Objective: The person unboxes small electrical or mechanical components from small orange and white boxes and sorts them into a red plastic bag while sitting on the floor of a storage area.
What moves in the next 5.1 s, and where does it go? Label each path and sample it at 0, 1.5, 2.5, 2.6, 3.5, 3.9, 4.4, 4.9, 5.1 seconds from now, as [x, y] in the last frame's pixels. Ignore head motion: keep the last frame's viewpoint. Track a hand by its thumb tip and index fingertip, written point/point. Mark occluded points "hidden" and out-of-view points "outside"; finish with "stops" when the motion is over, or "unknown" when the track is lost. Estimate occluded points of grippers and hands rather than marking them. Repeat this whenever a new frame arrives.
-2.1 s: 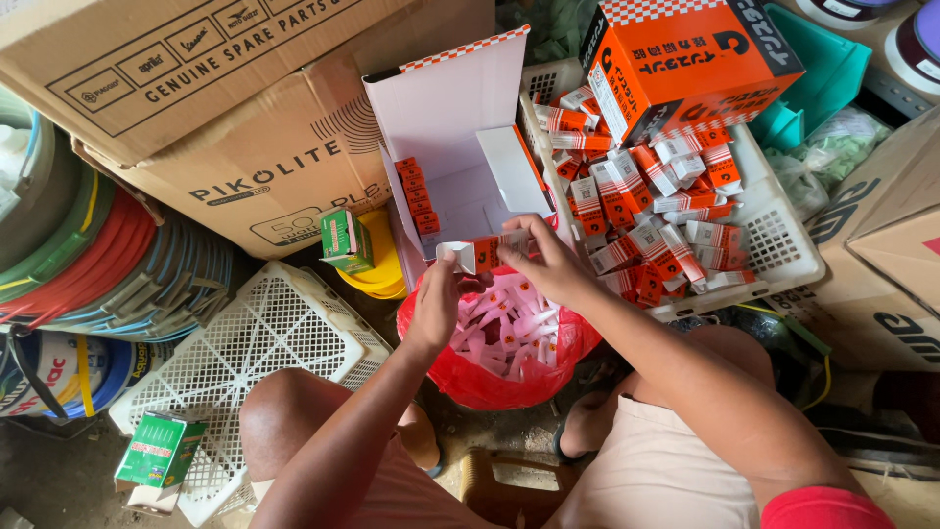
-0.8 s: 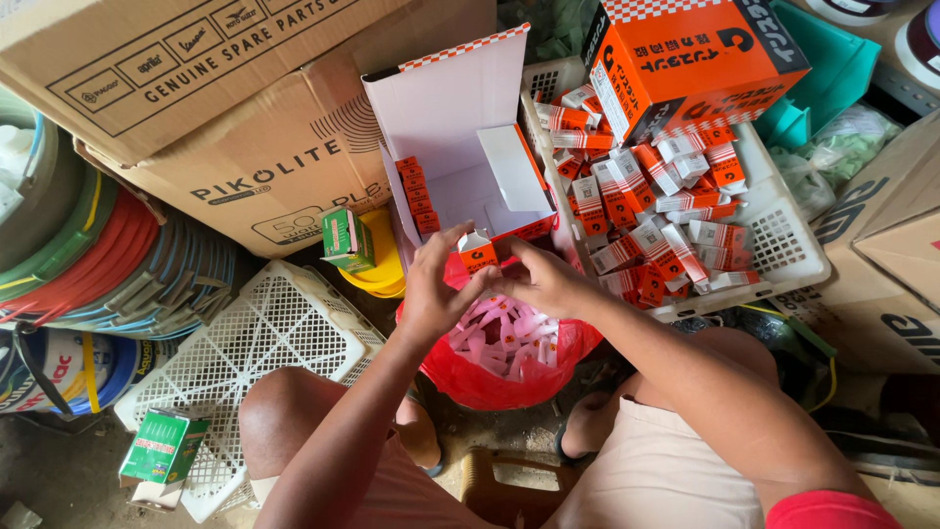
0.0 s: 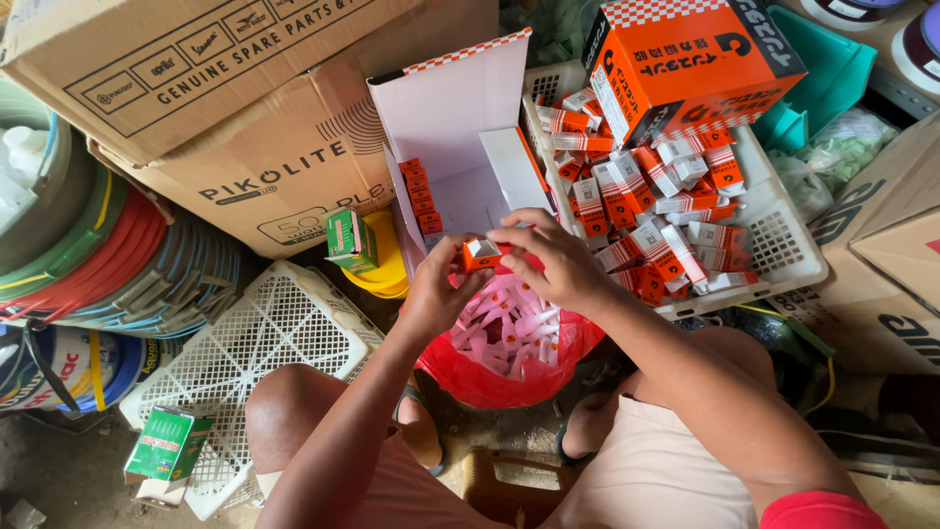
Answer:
small orange and white box: [480, 254] [470, 258] [448, 245] [457, 250] [470, 257] [486, 268] [447, 242] stops
small white plastic bottle: hidden hidden hidden hidden [538, 219] [497, 265] hidden hidden hidden
left hand: [490, 272]/[478, 239] [484, 268]/[478, 235] [464, 264]/[453, 229] [476, 265]/[466, 232] [484, 279]/[475, 236] [497, 294]/[496, 243] [461, 260]/[447, 220] [454, 262]/[440, 224] [454, 262]/[440, 223]
right hand: [507, 258]/[494, 234] [490, 275]/[478, 244] [500, 294]/[494, 284] [499, 292]/[496, 285] [537, 230]/[534, 210] [488, 274]/[485, 245] [493, 301]/[496, 306] [478, 335]/[484, 319] [471, 323]/[478, 316]

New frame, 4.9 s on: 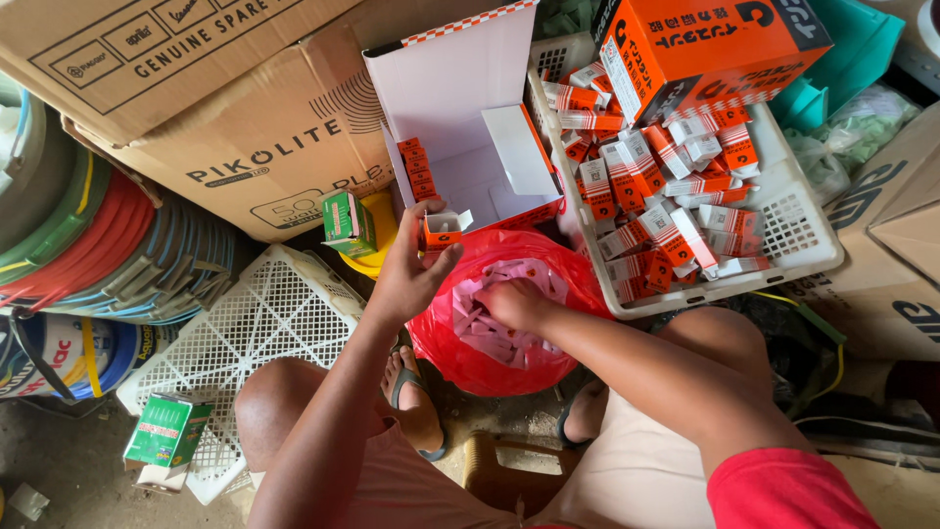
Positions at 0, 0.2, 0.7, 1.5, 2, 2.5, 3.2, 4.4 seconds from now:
right hand: [481, 321]/[487, 304] [474, 309]/[481, 302] [483, 318]/[484, 313] [487, 327]/[485, 322] [509, 344]/[509, 328] [478, 305]/[492, 301] [486, 304]/[491, 299] [492, 304]/[499, 301]

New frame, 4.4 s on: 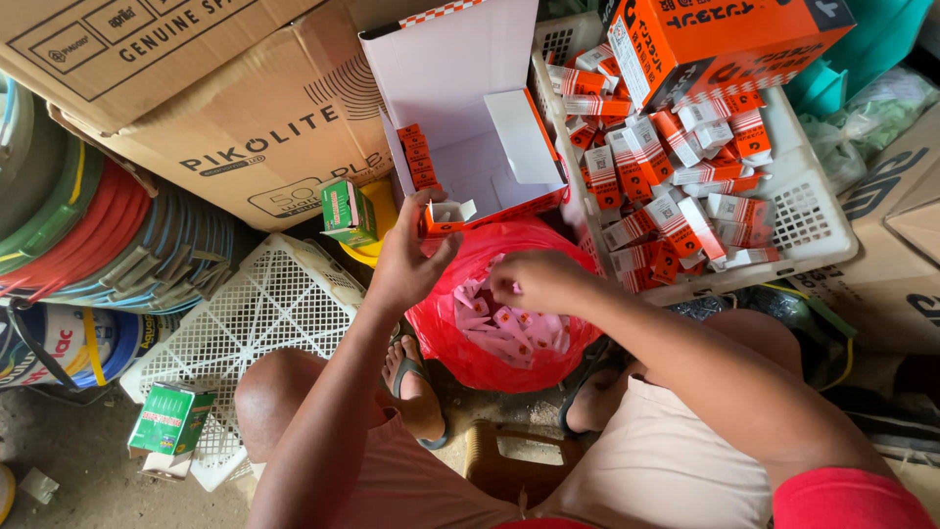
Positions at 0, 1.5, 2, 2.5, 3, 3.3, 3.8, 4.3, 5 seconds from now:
small orange and white box: [445, 217] [450, 222] [455, 230] [465, 242] [484, 247] [468, 237] [483, 240] [480, 264] [478, 270]
left hand: [456, 237]/[444, 194] [459, 243]/[449, 201] [469, 249]/[456, 204] [479, 263]/[471, 216] [498, 270]/[494, 222] [476, 257]/[458, 193] [493, 249]/[500, 219] [496, 225]/[501, 224] [475, 243]/[493, 235]
right hand: [493, 295]/[501, 292] [484, 311]/[494, 313] [496, 303]/[503, 312] [512, 214]/[507, 207] [496, 249]/[483, 218] [520, 224]/[498, 200] [496, 247]/[489, 222] [495, 242]/[490, 228] [492, 249]/[484, 246]

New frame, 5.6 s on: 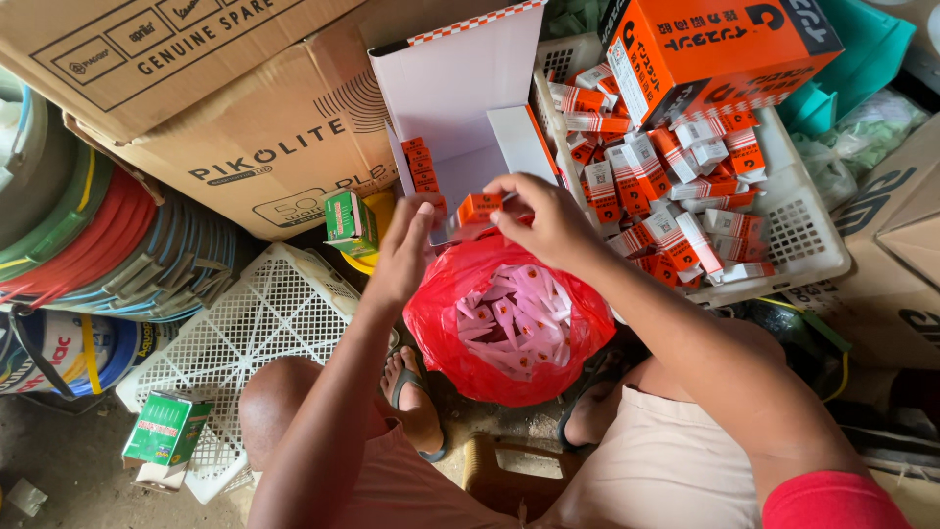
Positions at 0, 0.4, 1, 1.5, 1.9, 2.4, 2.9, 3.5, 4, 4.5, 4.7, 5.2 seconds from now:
small orange and white box: [479, 210] [451, 213] [436, 218] stops
small orange and white box: [699, 242] [699, 242] [699, 242] [699, 242] [699, 242] [677, 231] [614, 229] [522, 254] [491, 284] [470, 291] [466, 288] [461, 280]
left hand: [427, 209]/[440, 201] [415, 227]/[413, 203] [416, 229]/[412, 211] [425, 228]/[420, 209] [441, 230]/[435, 211] [449, 234]/[444, 215] [488, 257]/[488, 221] [525, 272]/[512, 227] [488, 303]/[484, 271] [472, 310]/[469, 278] [471, 307]/[468, 273] [465, 302]/[460, 269]
right hand: [493, 216]/[489, 189] [458, 221]/[452, 203] [452, 227]/[438, 191] [491, 233]/[484, 216] [653, 213]/[675, 189] [661, 247]/[667, 220] [609, 206]/[621, 181] [529, 248]/[519, 253] [541, 330]/[539, 314] [515, 337]/[508, 324] [503, 337]/[505, 330] [471, 341]/[487, 327]

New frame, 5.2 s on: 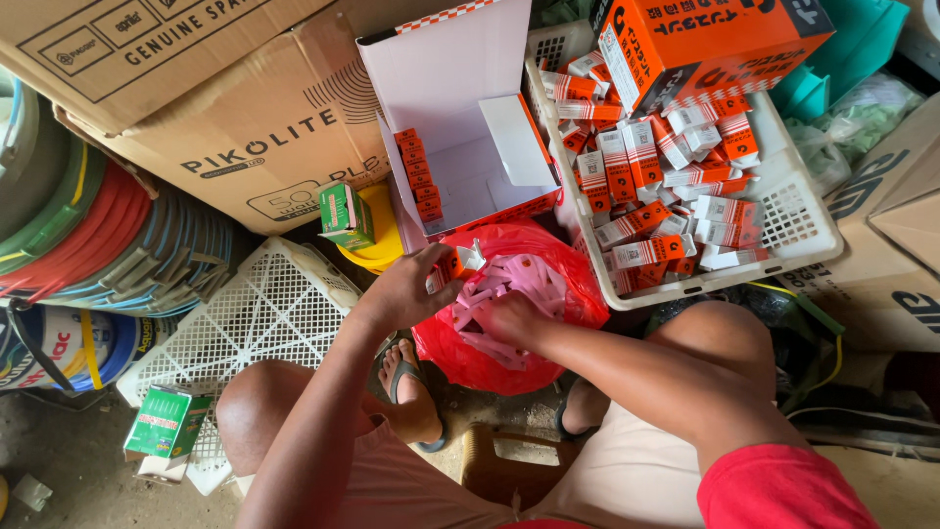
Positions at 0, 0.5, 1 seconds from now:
right hand: [466, 331]/[483, 317] [481, 316]/[489, 316] [500, 317]/[500, 308]

